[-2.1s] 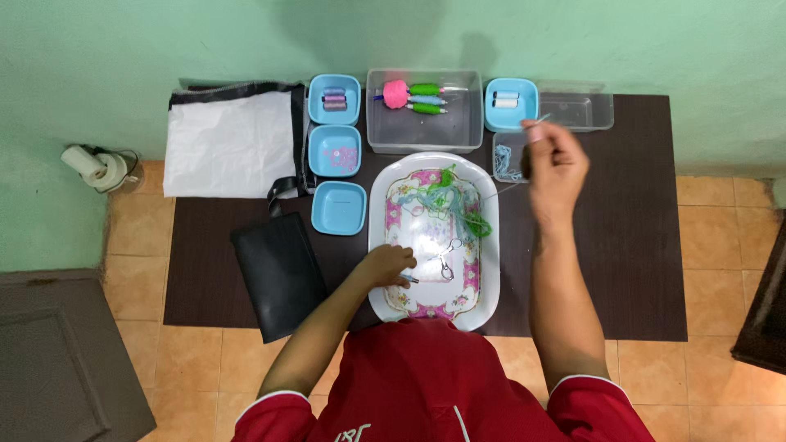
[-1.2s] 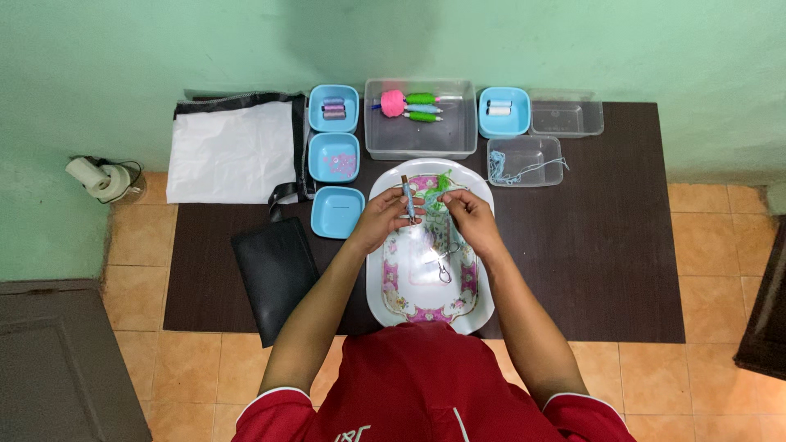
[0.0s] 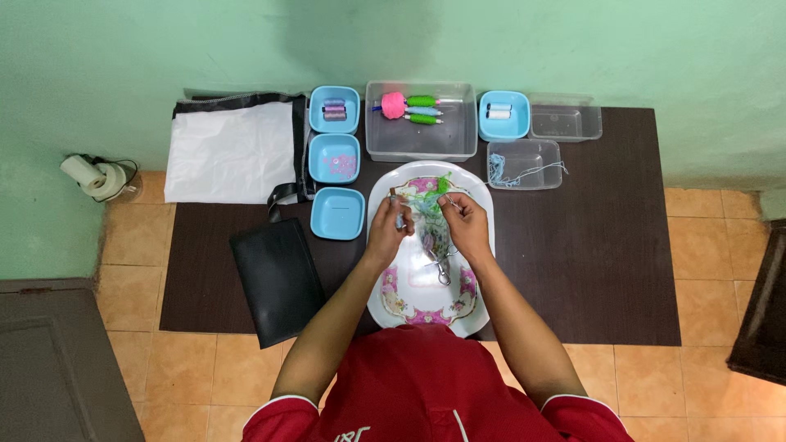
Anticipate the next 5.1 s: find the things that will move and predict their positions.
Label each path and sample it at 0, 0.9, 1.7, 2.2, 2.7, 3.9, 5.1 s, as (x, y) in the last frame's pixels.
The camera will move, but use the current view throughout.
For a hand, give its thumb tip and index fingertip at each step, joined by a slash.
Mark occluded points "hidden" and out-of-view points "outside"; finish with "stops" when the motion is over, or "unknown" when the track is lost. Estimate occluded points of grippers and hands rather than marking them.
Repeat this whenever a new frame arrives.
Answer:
light blue thread spool: (398, 212) (403, 236) (400, 221) (399, 221) (402, 229) (407, 239) (418, 239)
left hand: (393, 202)/(405, 203) (401, 240)/(406, 239) (400, 223)/(403, 216) (395, 222)/(400, 223) (398, 230)/(404, 234) (404, 241)/(408, 235) (412, 232)/(420, 230)
right hand: (441, 200)/(439, 203) (462, 189)/(458, 193) (428, 218)/(424, 217) (433, 213)/(429, 215) (444, 206)/(441, 207) (475, 191)/(472, 196) (432, 222)/(428, 221)

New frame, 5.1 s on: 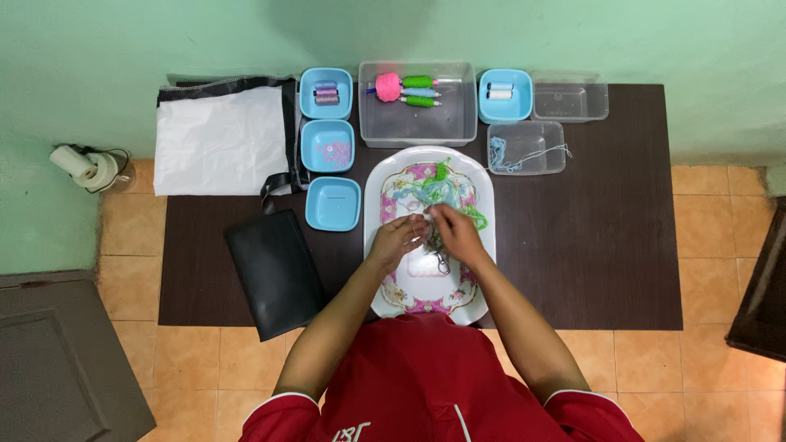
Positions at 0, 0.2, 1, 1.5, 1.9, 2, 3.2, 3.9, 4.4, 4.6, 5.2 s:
left hand: (413, 221)/(421, 219) (409, 220)/(420, 219) (424, 233)/(424, 228) (425, 242)/(428, 233) (419, 235)/(418, 231) (413, 219)/(416, 216) (424, 213)/(425, 205) (420, 204)/(420, 202) (415, 193)/(418, 188) (407, 180)/(410, 176) (410, 180)/(401, 169)
right hand: (433, 212)/(429, 211) (426, 231)/(420, 219) (432, 224)/(429, 220) (434, 218)/(428, 225) (429, 227)/(429, 222) (427, 228)/(427, 223) (445, 208)/(439, 202) (426, 226)/(432, 206) (413, 228)/(431, 185) (429, 216)/(425, 220) (419, 221)/(430, 184)

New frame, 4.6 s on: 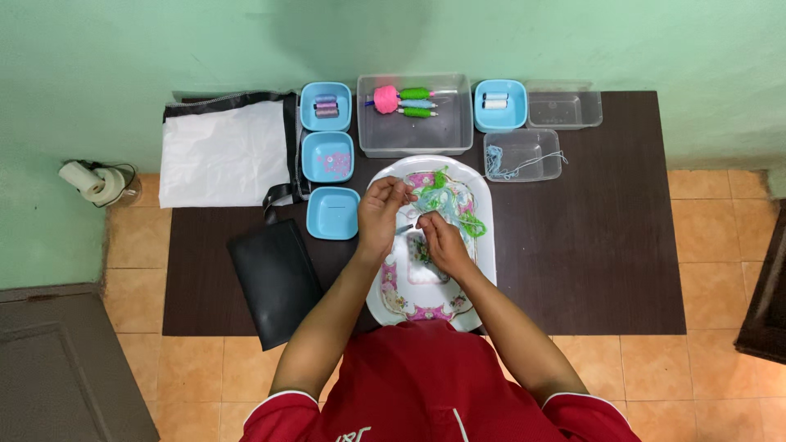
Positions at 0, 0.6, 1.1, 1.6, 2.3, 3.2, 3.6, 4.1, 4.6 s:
left hand: (400, 186)/(402, 182) (402, 186)/(394, 175) (412, 186)/(407, 180) (416, 217)/(407, 193) (423, 207)/(425, 194) (424, 208)/(418, 198) (417, 200)/(423, 193) (421, 201)/(427, 200) (416, 203)/(428, 207)
right hand: (423, 221)/(420, 225) (412, 226)/(422, 189) (411, 206)/(412, 197) (437, 186)/(430, 185) (446, 185)/(439, 185) (429, 193)/(424, 194) (424, 210)/(423, 199) (435, 220)/(425, 201) (438, 218)/(430, 199)

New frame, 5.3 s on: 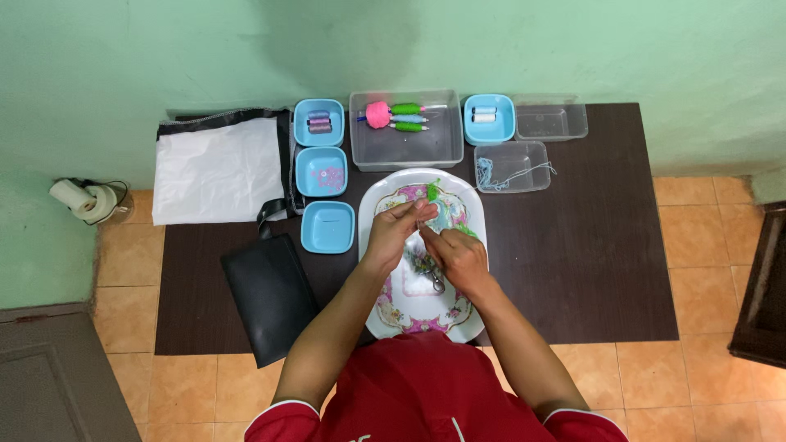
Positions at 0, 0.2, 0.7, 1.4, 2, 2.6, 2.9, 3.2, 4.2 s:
left hand: (419, 203)/(430, 201) (419, 202)/(429, 200) (425, 205)/(433, 200) (420, 204)/(431, 201) (428, 220)/(437, 221) (409, 225)/(435, 239) (417, 215)/(426, 218) (425, 230)/(424, 234) (420, 235)/(422, 233)
right hand: (427, 241)/(421, 225) (427, 238)/(423, 225) (431, 244)/(444, 215) (420, 229)/(422, 224) (427, 229)/(422, 218) (432, 212)/(431, 209) (427, 226)/(427, 215) (431, 226)/(430, 219) (427, 235)/(420, 224)

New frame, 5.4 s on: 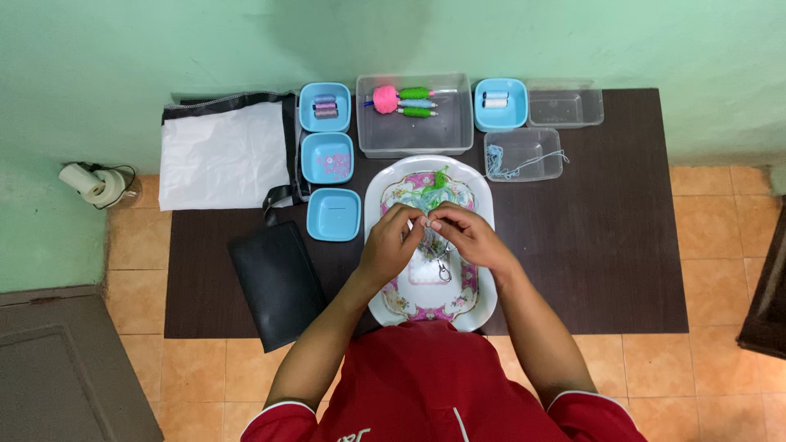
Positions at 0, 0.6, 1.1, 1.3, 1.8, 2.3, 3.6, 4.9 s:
left hand: (426, 222)/(422, 215) (422, 223)/(425, 211) (416, 215)/(410, 209) (433, 234)/(432, 204) (422, 224)/(427, 210) (418, 220)/(422, 211) (430, 226)/(435, 206) (409, 201)/(408, 197)
right hand: (433, 226)/(427, 225) (434, 218)/(428, 217) (434, 217)/(431, 216) (433, 220)/(429, 219) (436, 225)/(429, 222) (441, 217)/(436, 213) (451, 206)/(446, 205) (450, 252)/(449, 244)

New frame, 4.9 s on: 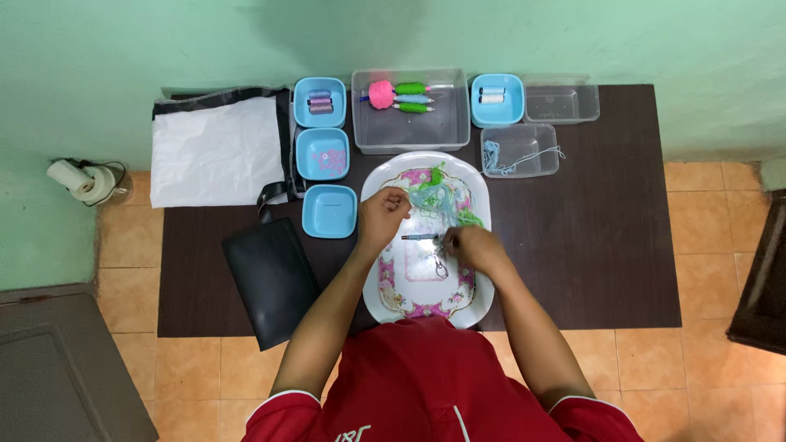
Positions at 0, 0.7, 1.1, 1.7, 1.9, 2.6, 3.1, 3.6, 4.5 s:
light blue thread spool: (420, 237) (420, 237) (420, 237) (420, 237) (420, 237) (420, 237) (420, 237) (428, 233) (440, 227)
small metal scissors: (441, 258) (437, 270) (438, 247) (436, 234) (435, 234) (441, 255) (455, 249) stops
thin piece of thread: hidden hidden hidden (429, 211) (429, 211) (421, 204) (456, 197) (518, 139) hidden
left hand: (406, 201)/(406, 197) (415, 203)/(417, 194) (424, 206)/(414, 191) (426, 210)/(418, 197) (425, 211)/(419, 197) (420, 206)/(415, 193) (450, 197)/(446, 187) (503, 139)/(514, 128) (434, 226)/(433, 213)
right hand: (448, 251)/(447, 243) (446, 284)/(447, 264) (429, 261)/(429, 242) (429, 243)/(429, 228) (427, 240)/(427, 228) (443, 248)/(441, 245) (462, 202)/(458, 193) (522, 143)/(525, 135) (460, 224)/(454, 218)

